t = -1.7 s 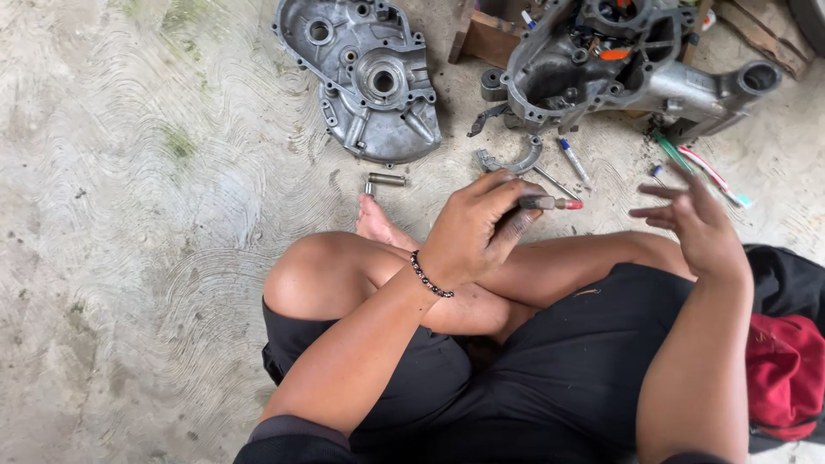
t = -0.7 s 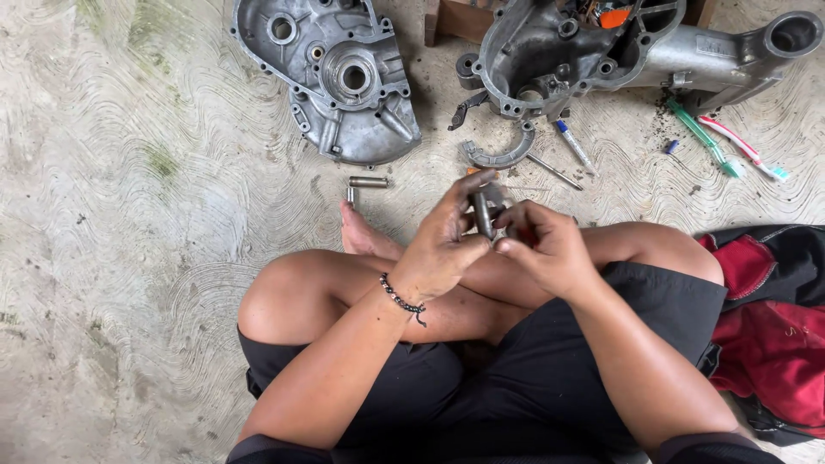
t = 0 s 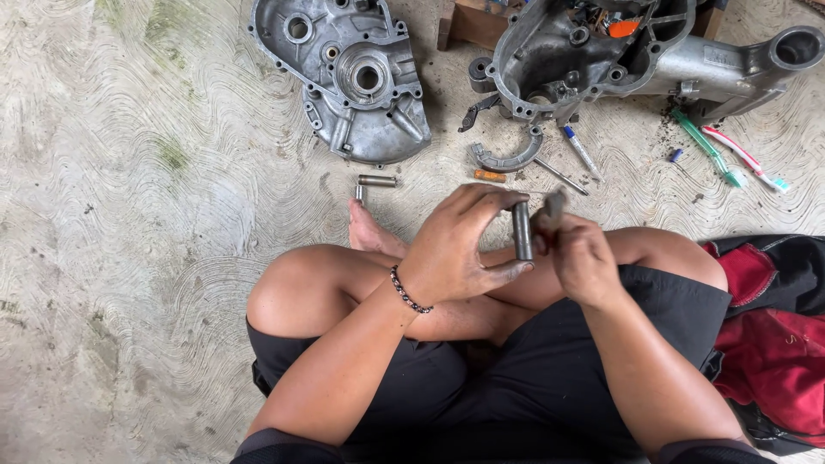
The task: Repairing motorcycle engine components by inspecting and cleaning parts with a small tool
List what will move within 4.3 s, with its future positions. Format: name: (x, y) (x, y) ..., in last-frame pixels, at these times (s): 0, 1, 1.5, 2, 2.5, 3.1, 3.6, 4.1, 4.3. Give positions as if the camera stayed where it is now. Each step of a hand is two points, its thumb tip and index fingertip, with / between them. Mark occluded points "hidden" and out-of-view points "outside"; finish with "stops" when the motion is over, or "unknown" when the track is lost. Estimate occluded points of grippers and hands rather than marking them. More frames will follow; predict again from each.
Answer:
cylindrical steel pin: (522, 232) (513, 246) (492, 242) (507, 244) (527, 243) (519, 243) (503, 255) (518, 252) (519, 249)
small brush with red-tipped handle: (557, 226) (584, 195) (557, 236) (593, 202) (575, 216) (546, 264) (565, 229) (571, 247) (578, 247)
left hand: (527, 259)/(524, 195) (513, 275)/(516, 213) (495, 270)/(495, 217) (501, 279)/(504, 221) (522, 268)/(531, 214) (521, 287)/(521, 201) (521, 300)/(519, 239) (532, 266)/(541, 247) (527, 260)/(529, 241)
right hand: (548, 226)/(532, 239) (581, 204)/(583, 205) (545, 240)/(565, 224) (567, 209)/(574, 204) (517, 247)/(520, 242) (566, 247)/(543, 257) (569, 235)/(556, 235) (590, 227)/(576, 238) (589, 233)/(585, 231)

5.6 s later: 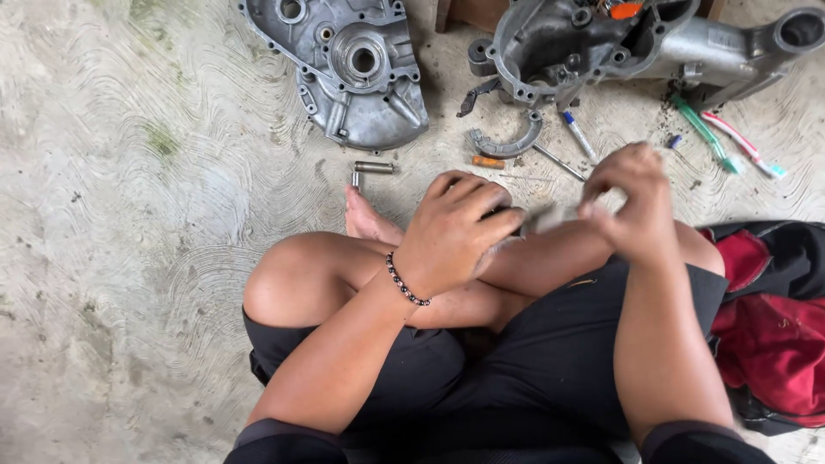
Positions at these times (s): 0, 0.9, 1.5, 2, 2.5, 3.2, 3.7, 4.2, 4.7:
cylindrical steel pin: (508, 220) (494, 216) (489, 201) (493, 212) (487, 216) (503, 224) (507, 226) (501, 212) (510, 220)
small brush with red-tipped handle: (583, 210) (572, 180) (551, 188) (534, 220) (562, 203) (578, 193) (541, 237) (565, 210) (558, 231)
left hand: (500, 228)/(518, 223) (502, 231)/(494, 210) (495, 216)/(502, 189) (492, 202)/(505, 205) (492, 206)/(498, 202) (506, 216)/(513, 204) (512, 223)/(519, 207) (508, 213)/(512, 196) (514, 218)/(521, 201)
right hand: (589, 220)/(593, 205) (564, 191)/(577, 192) (551, 194)/(564, 192) (522, 235)/(552, 206) (543, 217)/(576, 196) (557, 219)/(579, 197) (544, 247)/(560, 216) (556, 231)/(577, 205) (557, 235)/(577, 206)

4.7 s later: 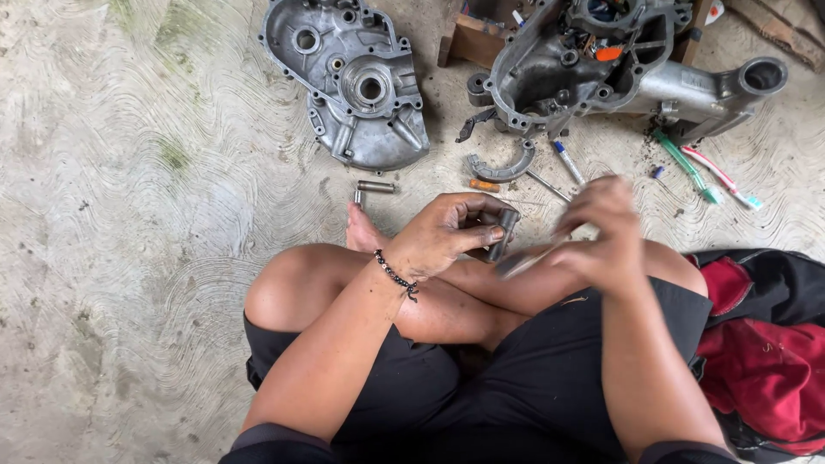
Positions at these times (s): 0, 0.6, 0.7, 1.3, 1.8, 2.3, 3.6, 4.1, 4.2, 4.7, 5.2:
cylindrical steel pin: (503, 235) (498, 238) (499, 238) (494, 234) (492, 230) (523, 217) (499, 250) (553, 248) (566, 248) (646, 245) (480, 265)
small brush with red-tipped handle: (548, 247) (575, 213) (540, 246) (560, 226) (536, 231) (544, 221) (523, 234) (537, 266) (560, 264) (694, 249) (498, 241)
right hand: (546, 250)/(565, 225) (563, 229)/(579, 211) (536, 253)/(553, 227) (564, 225)/(576, 212) (530, 242)/(550, 221) (501, 226)/(505, 223) (492, 244)/(486, 250) (532, 249)/(519, 254) unknown

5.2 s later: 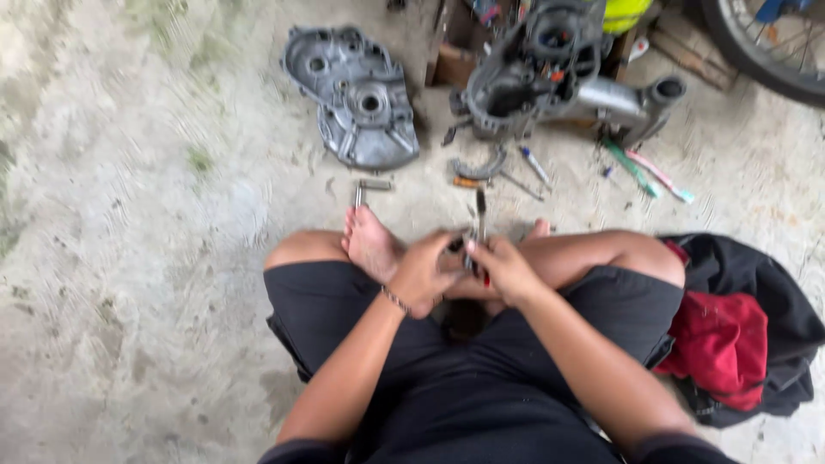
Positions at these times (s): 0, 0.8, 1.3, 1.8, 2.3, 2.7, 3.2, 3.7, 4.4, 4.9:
cylindrical steel pin: (467, 251) (449, 224) (451, 231) (454, 235) (456, 236) stops
small brush with red-tipped handle: (481, 236) (473, 227) (492, 218) (487, 228) (485, 245) (484, 236) (488, 233) (485, 246) stops
left hand: (475, 273)/(469, 229) (457, 239)/(452, 218) (461, 245)/(456, 214) (465, 254)/(458, 220) (465, 258)/(463, 213) (465, 255)/(462, 215) (469, 256)/(464, 219) stops
right hand: (467, 237)/(473, 255) (485, 228)/(485, 236) (499, 226)/(505, 227) (495, 229)/(501, 237) (489, 240)/(498, 247) (490, 236)/(493, 237) (489, 232)/(491, 245) (486, 234)/(490, 247) (485, 235)/(488, 250) (486, 243)/(488, 250)

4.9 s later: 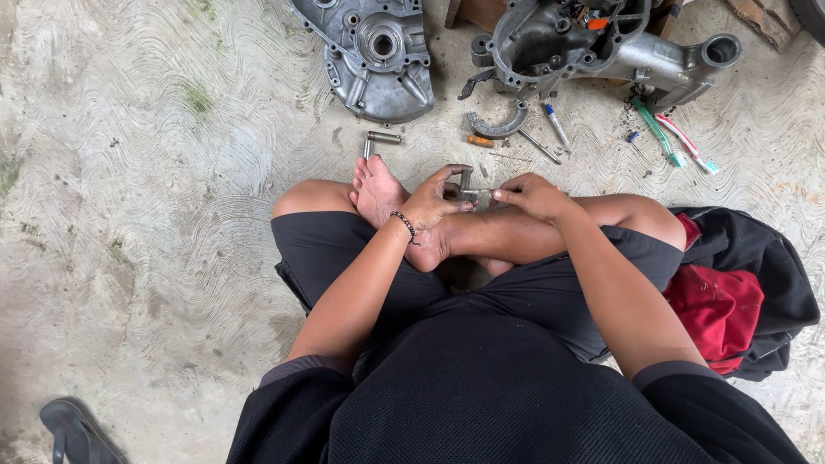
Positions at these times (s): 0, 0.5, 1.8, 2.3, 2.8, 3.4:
small brush with red-tipped handle: (490, 191) (491, 194) (494, 175) (492, 173) (493, 180) (497, 173)
left hand: (474, 204)/(471, 166) (475, 208)/(475, 170) (472, 190)/(467, 160) (471, 183)/(467, 163) (470, 181)/(465, 161) (467, 192)/(465, 157)

